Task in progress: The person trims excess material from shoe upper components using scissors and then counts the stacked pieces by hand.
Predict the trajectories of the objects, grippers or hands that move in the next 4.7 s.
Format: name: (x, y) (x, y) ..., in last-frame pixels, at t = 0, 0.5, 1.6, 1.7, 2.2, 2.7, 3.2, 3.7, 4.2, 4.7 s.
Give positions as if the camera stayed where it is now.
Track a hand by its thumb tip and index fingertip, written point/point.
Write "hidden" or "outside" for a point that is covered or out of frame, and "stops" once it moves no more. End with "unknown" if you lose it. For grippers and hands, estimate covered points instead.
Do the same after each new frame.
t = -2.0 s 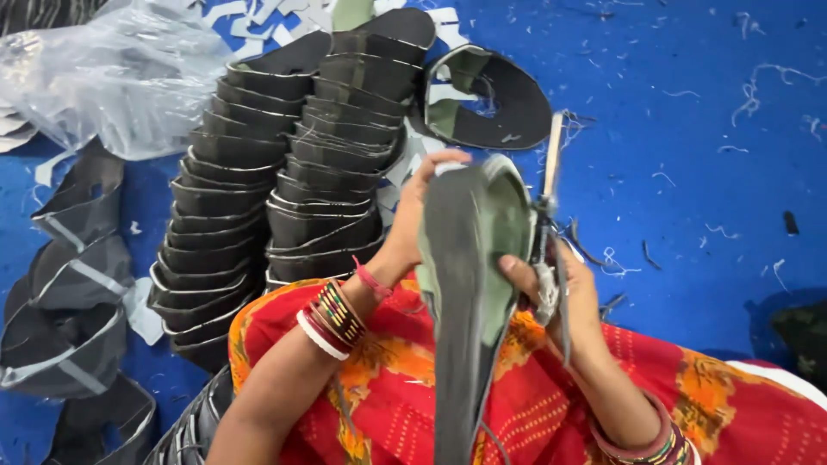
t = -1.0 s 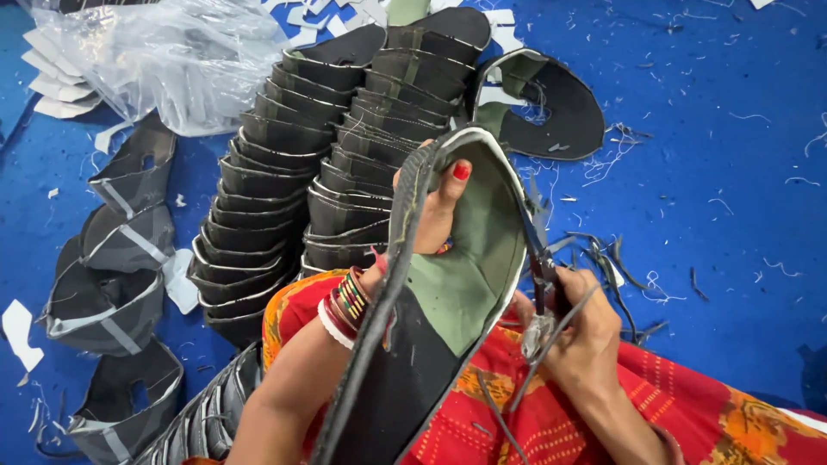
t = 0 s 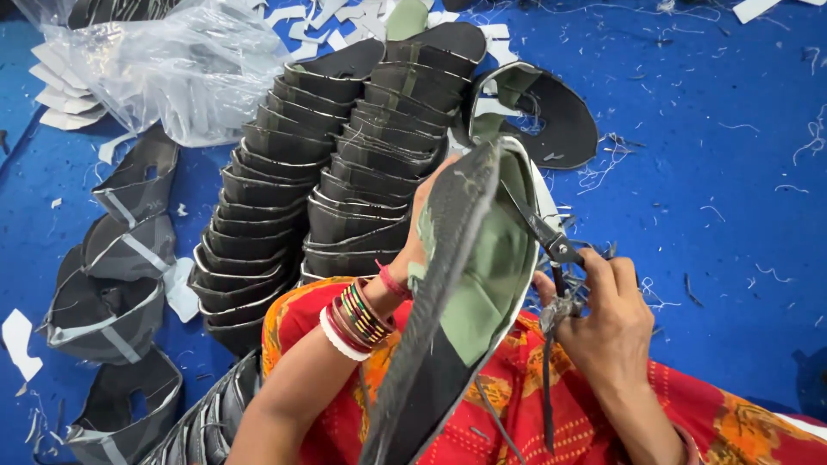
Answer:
metal scissors with wrapped handle: (556, 245) (549, 248) (610, 223) (601, 232) (636, 214) (623, 223) (531, 270) (564, 256) (579, 236) (587, 229)
black shoe upper with green lining: (452, 297) (356, 174) (459, 145) (452, 142) (472, 158) (433, 140) (390, 113) (415, 126) (474, 169) (479, 176)
left hand: (481, 199)/(483, 171) (490, 194)/(500, 207) (481, 181)/(486, 161) (478, 177)/(484, 147) (491, 194)/(492, 167) (462, 168)/(471, 145) (426, 147)/(426, 123) (445, 156)/(448, 129) (494, 202)/(494, 184) (498, 212)/(493, 189)
right hand: (541, 277)/(580, 253) (518, 302)/(532, 278) (552, 274)/(567, 245) (548, 279)/(583, 242) (555, 273)/(575, 233) (582, 272)/(593, 239) (498, 324)/(518, 296) (522, 302)/(540, 279) (578, 295)/(598, 244) (584, 287)/(611, 239)

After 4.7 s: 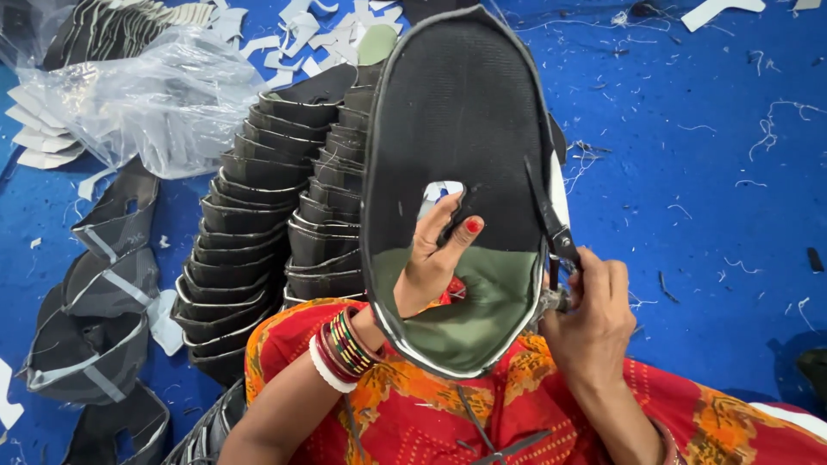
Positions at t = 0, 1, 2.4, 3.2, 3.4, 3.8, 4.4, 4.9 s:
metal scissors with wrapped handle: (560, 240) (587, 229) hidden (678, 218) (679, 209) (745, 216) (689, 223) (750, 215)
black shoe upper with green lining: (455, 194) (483, 215) (527, 160) hidden hidden hidden hidden hidden
black shoe upper with green lining: (557, 139) (557, 139) (557, 139) (557, 139) (557, 139) (541, 168) (546, 226) (584, 214)
left hand: (476, 228)/(470, 206) (487, 246)/(491, 220) (476, 242)/(478, 238) (462, 123)/(436, 109) (458, 113)/(456, 103) (497, 176)/(512, 155) (532, 266)/(476, 217) (456, 303)/(468, 301)
right hand: (562, 296)/(582, 249) (559, 276)/(575, 256) unknown

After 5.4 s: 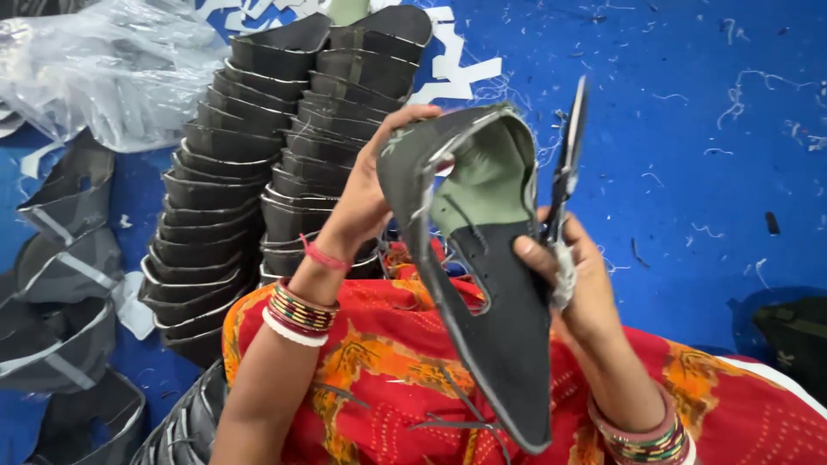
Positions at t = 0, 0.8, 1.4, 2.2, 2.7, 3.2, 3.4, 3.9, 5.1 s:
metal scissors with wrapped handle: (563, 183) (516, 235) (509, 236) (522, 226) (514, 230) (537, 225) (514, 241) (516, 230) (514, 241)
black shoe upper with green lining: (481, 265) (441, 268) (438, 287) (444, 290) (426, 276) (265, 202) (291, 230) (437, 271) (357, 204)
left hand: (432, 173)/(424, 105) (372, 130)/(350, 124) (390, 142)/(379, 135) (411, 154)/(410, 150) (385, 150)/(412, 182) (391, 133)/(402, 131) (394, 136)/(396, 126) (416, 245)/(414, 144) (398, 149)/(381, 125)
right hand: (524, 243)/(537, 214) (510, 262)/(535, 219) (506, 259)/(527, 227) (529, 255)/(542, 230) (504, 264)/(533, 234) (493, 283)/(506, 262) (490, 281)/(515, 248) (510, 259)/(535, 229) (505, 264)/(528, 240)

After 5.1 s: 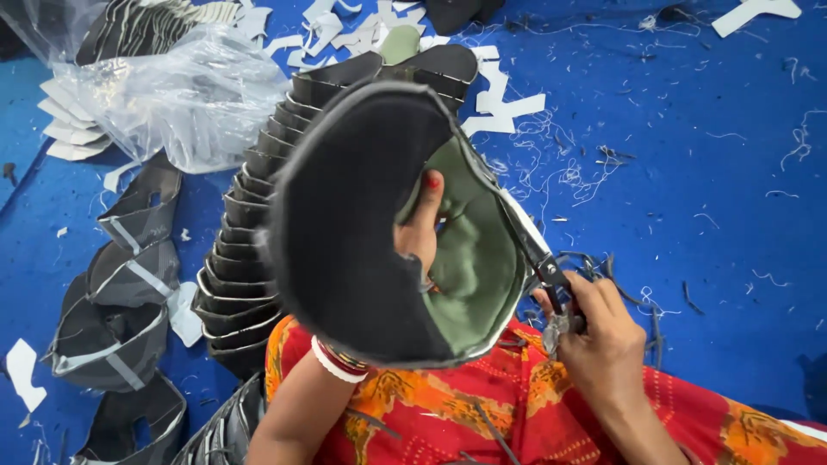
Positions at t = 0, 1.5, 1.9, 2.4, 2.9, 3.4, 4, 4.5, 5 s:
metal scissors with wrapped handle: (549, 271) (684, 244) (635, 236) (514, 304) (565, 277) (511, 308) (517, 302) (607, 284) (660, 235)
black shoe upper with green lining: (394, 226) (533, 212) (489, 153) (445, 152) (454, 159) (446, 156) (469, 170) (478, 163) (427, 145)
left hand: (439, 179)/(424, 155) (469, 206)/(470, 184) (431, 161)/(431, 156) (416, 164)/(424, 155) (431, 168)/(436, 158) (445, 175)/(454, 175) (448, 181)/(459, 169) (476, 193)/(487, 192) (476, 199)/(481, 243)
right hand: (539, 294)/(564, 270) (573, 300)/(607, 271) (596, 294)/(609, 258) (490, 374)/(500, 336) (531, 360)/(515, 322) (503, 378)/(497, 346) (496, 380)/(493, 345) (526, 327)/(553, 293) (599, 282)/(627, 257)

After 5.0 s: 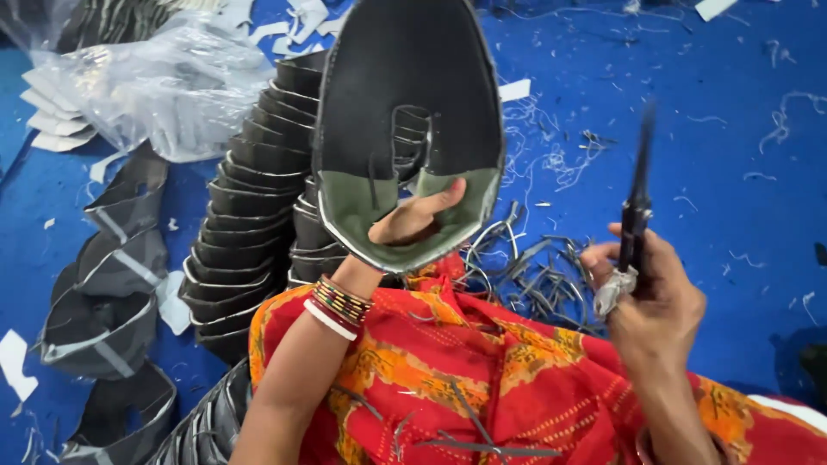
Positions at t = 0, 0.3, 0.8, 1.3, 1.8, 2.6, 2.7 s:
metal scissors with wrapped handle: (634, 217) (547, 242) (540, 245) (538, 241) (519, 276) (555, 238) (581, 233)
black shoe upper with green lining: (408, 136) (411, 146) (423, 156) (414, 147) (396, 144) (487, 195) (505, 199)
left hand: (458, 188)/(464, 231) (468, 206)/(479, 245) (474, 217)/(485, 243) (469, 206)/(479, 241) (451, 193)/(465, 238) (498, 248)/(519, 254) (498, 262)/(515, 256)
right hand: (577, 265)/(604, 240) (520, 282)/(560, 239) (521, 276)/(547, 252) (509, 283)/(541, 255) (542, 341)/(504, 331) (513, 280)/(539, 246) (533, 271)/(562, 248)

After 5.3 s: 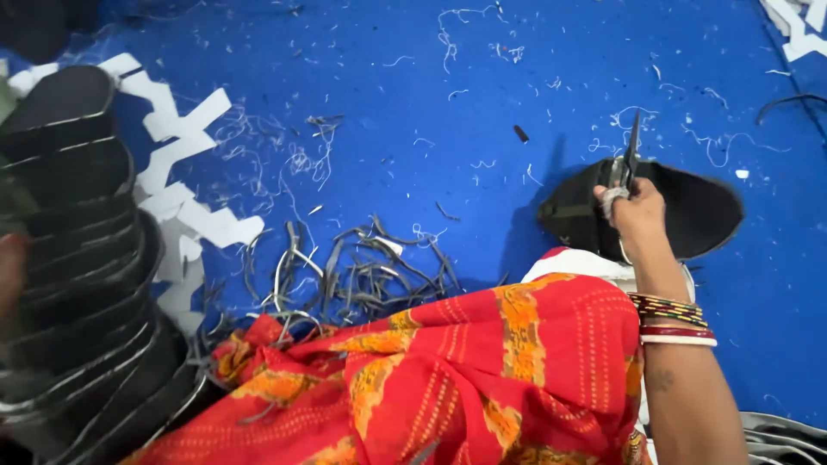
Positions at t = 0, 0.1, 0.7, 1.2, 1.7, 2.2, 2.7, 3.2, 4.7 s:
metal scissors with wrapped handle: (629, 161) (621, 148) (292, 223) (309, 249) (303, 286) (308, 302) (311, 298) (315, 293) (351, 174)
black shoe upper with green lining: (640, 209) (610, 197) (186, 325) (119, 389) (8, 439) outside outside outside outside
black shoe upper with green lining: hidden hidden (332, 255) (290, 273) (290, 273) (290, 273) (290, 273) (290, 273) (299, 271)
left hand: (69, 237)/(49, 214) (67, 234)/(30, 200) (211, 309)/(168, 247) (0, 288)/(31, 267) outside outside outside outside/(16, 331) (114, 274)/(120, 248)
right hand: (599, 188)/(624, 183) (590, 183)/(610, 173) (282, 304)/(299, 272) (320, 315)/(319, 247) (321, 331)/(325, 266) (324, 335)/(316, 292) (331, 319)/(315, 287) (338, 311)/(319, 285) (343, 251)/(348, 214)

